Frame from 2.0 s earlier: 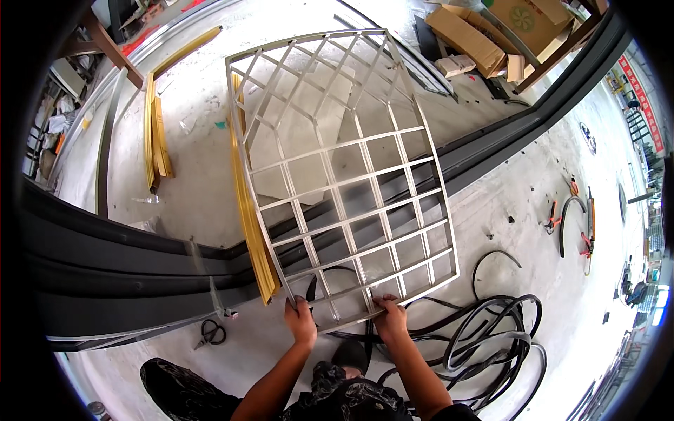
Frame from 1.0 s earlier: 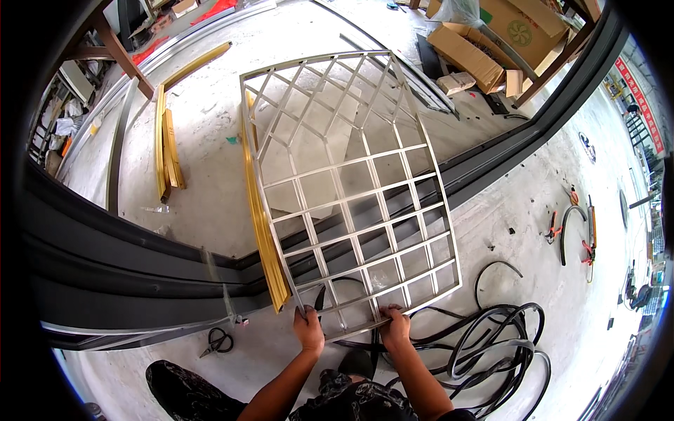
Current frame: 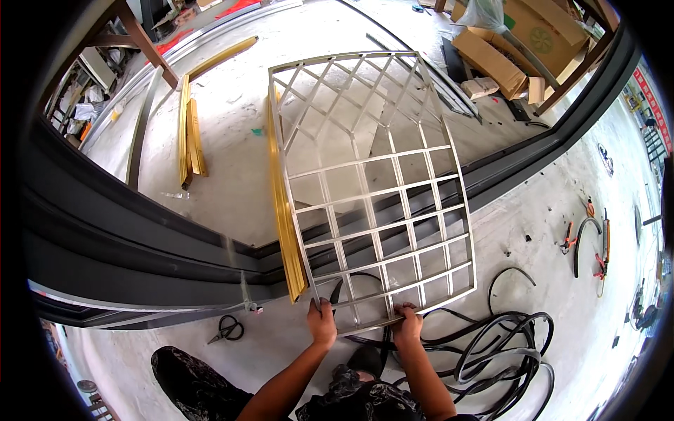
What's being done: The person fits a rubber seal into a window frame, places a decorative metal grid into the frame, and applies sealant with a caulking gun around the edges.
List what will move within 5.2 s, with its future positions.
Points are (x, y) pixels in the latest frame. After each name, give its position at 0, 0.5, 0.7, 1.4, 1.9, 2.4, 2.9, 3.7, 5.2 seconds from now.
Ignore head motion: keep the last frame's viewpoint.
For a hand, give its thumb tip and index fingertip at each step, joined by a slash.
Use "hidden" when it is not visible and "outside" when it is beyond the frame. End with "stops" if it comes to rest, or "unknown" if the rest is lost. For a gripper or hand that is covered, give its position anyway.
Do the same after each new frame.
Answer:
silver decorative metal grid: (373, 179) (372, 181) (374, 178) (377, 198) (375, 206) (375, 211) (378, 213) (387, 214) (384, 218)
left hand: (323, 302)/(325, 305) (317, 300)/(319, 303) (316, 297)/(319, 301) (314, 296)/(317, 304) (317, 295)/(320, 308) (321, 287)/(329, 305) (315, 284)/(323, 300) (317, 280)/(330, 298) (364, 333)/(359, 324)
right hand: (400, 308)/(404, 303) (397, 307)/(400, 303) (396, 306)/(399, 302) (398, 309)/(400, 305) (406, 309)/(410, 302) (420, 301)/(425, 291) (413, 309)/(417, 300) (421, 306)/(428, 298) (416, 317)/(413, 303)

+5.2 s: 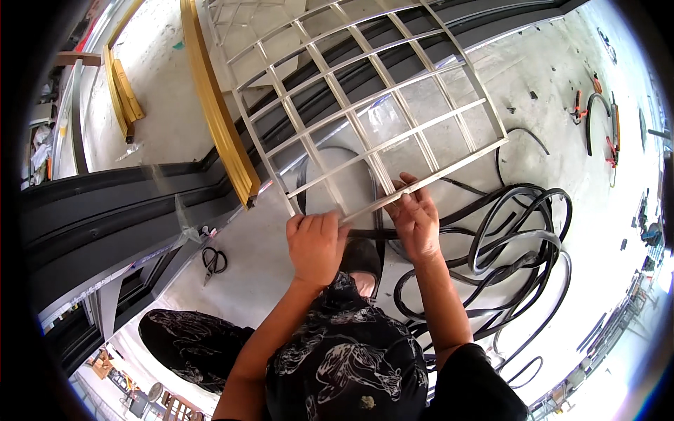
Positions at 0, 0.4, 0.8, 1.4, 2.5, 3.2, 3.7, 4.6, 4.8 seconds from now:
silver decorative metal grid: (337, 72) (338, 74) (336, 59) (329, 49) (320, 45) (325, 45) stops
long gold metal profile: (214, 111) (214, 111) (214, 111) (214, 111) (214, 111) (214, 111) (206, 84) (162, 65) (162, 65)
left hand: (347, 226)/(336, 216) (347, 224)/(339, 222) (338, 219)/(328, 217) (340, 220)/(331, 218) (342, 223)/(333, 218) (335, 218)/(324, 211) (250, 162)/(228, 154) (261, 163)/(252, 155) (287, 189)/(277, 183)
right hand: (408, 194)/(402, 175) (400, 195)/(398, 183) (384, 196)/(387, 178) (381, 199)/(386, 182) (356, 195)/(354, 192) stops

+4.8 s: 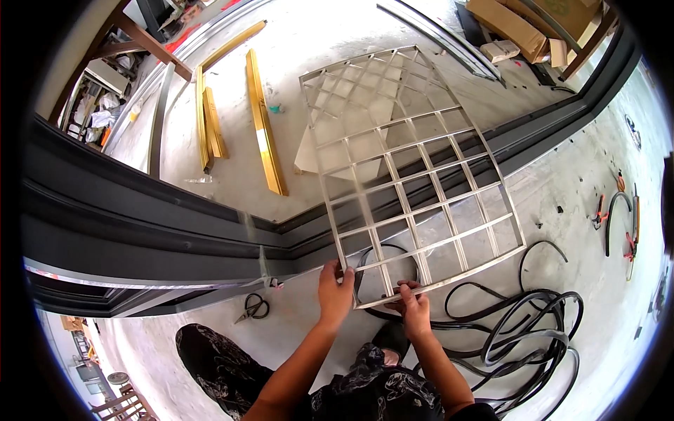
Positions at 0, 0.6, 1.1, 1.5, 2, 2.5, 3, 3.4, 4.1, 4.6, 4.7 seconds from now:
silver decorative metal grid: (401, 158) (399, 157) (400, 159) (400, 158) (372, 108) (349, 73) stops
left hand: (346, 269)/(338, 261) (348, 266)/(350, 267) (348, 265)/(350, 268) (342, 256)/(347, 269) (328, 221)/(324, 220) (304, 329)/(300, 316) (233, 345)/(230, 334) (226, 348)/(226, 340) (266, 347)/(263, 338) (255, 357)/(251, 348) (256, 361)/(254, 351)
right hand: (403, 287)/(399, 283) (412, 285)/(410, 283) (416, 282)/(414, 282) (417, 280)/(414, 281) (387, 190)/(388, 191) (337, 185)/(331, 185) (321, 274)/(328, 282) (304, 336)/(312, 336) (312, 387)/(313, 383) (294, 359)/(298, 357) (286, 358)/(291, 356)

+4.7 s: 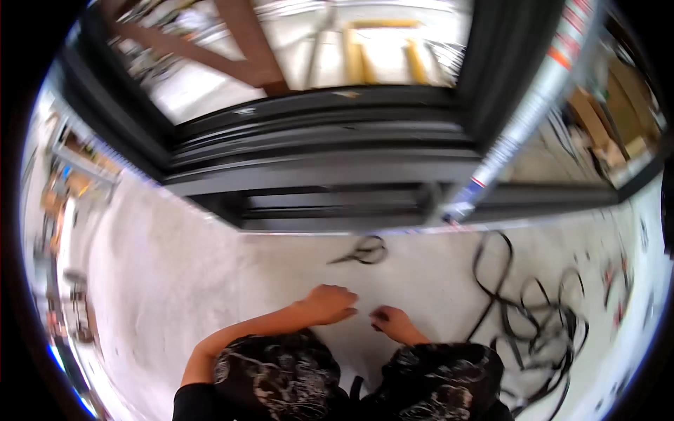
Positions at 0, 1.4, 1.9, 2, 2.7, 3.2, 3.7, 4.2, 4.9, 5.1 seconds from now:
left hand: (350, 313)/(347, 302) (377, 185)/(381, 145) (361, 190)/(368, 149) (365, 198)/(380, 153) (349, 361)/(333, 329) (637, 263)/(616, 257) (664, 166)/(655, 166) (636, 151)/(629, 153) unknown
right hand: (370, 319)/(371, 318) (412, 349)/(418, 341) (408, 331)/(411, 331) (421, 311)/(422, 313) outside outside unknown

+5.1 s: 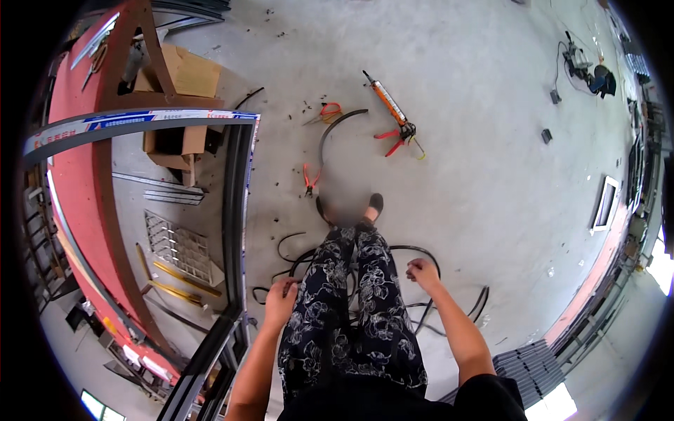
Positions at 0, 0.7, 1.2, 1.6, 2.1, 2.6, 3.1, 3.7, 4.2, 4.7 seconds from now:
orange caulking gun: (393, 109) (393, 109) (402, 107) (400, 110) (316, 193) (312, 220) (304, 218) (305, 217) (300, 223) (277, 315)
short curved black rubber strip: (324, 135) (324, 135) (324, 135) (324, 135) (324, 135) (324, 135) (345, 150) (349, 131) (385, 135) (416, 135)
orange and yellow scissors: (327, 113) (327, 113) (327, 113) (327, 113) (327, 113) (327, 113) (327, 113) (332, 131) (381, 142) (413, 145)
left hand: (294, 284)/(294, 280) (320, 262)/(326, 261) (370, 221)/(378, 220) (361, 214)/(368, 213) (343, 203)/(331, 203) (316, 223)/(321, 224) (313, 220)/(319, 221) (318, 217)/(322, 217) (305, 221)/(308, 222) (275, 321)/(282, 314)
right hand: (411, 265)/(409, 265) (386, 178)/(388, 178) (404, 119)/(413, 109) (406, 123)/(412, 115) (343, 189)/(331, 180) (331, 182)/(327, 176) (343, 166)/(343, 166) (344, 132)/(343, 122) (394, 146)/(393, 136) (422, 140)/(422, 134)

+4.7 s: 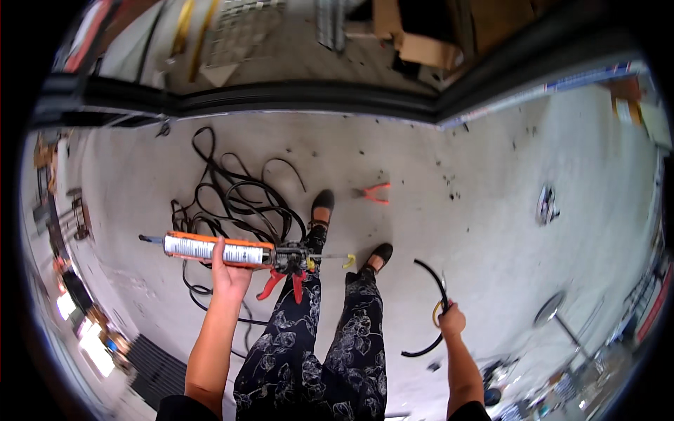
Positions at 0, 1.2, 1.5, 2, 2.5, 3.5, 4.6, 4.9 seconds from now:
orange caulking gun: (240, 254) (99, 312) (61, 277) (59, 255) (49, 220) (49, 169) (67, 159) (73, 145)
short curved black rubber strip: (444, 300) (159, 149) (86, 150) (60, 145) (58, 83) (62, 91) stops
orange and yellow scissors: (442, 307) (129, 154) (68, 151) (46, 148) hidden hidden hidden hidden
left hand: (220, 240)/(231, 240) (121, 308)/(126, 299) (86, 286)/(90, 278) (79, 267)/(84, 260) (63, 223)/(66, 220) (62, 166)/(64, 165) (83, 152)/(85, 158) (92, 139)/(95, 145)
right hand: (445, 311)/(449, 309) (151, 162)/(143, 137) (76, 156)/(73, 139) (49, 150)/(49, 137) unknown

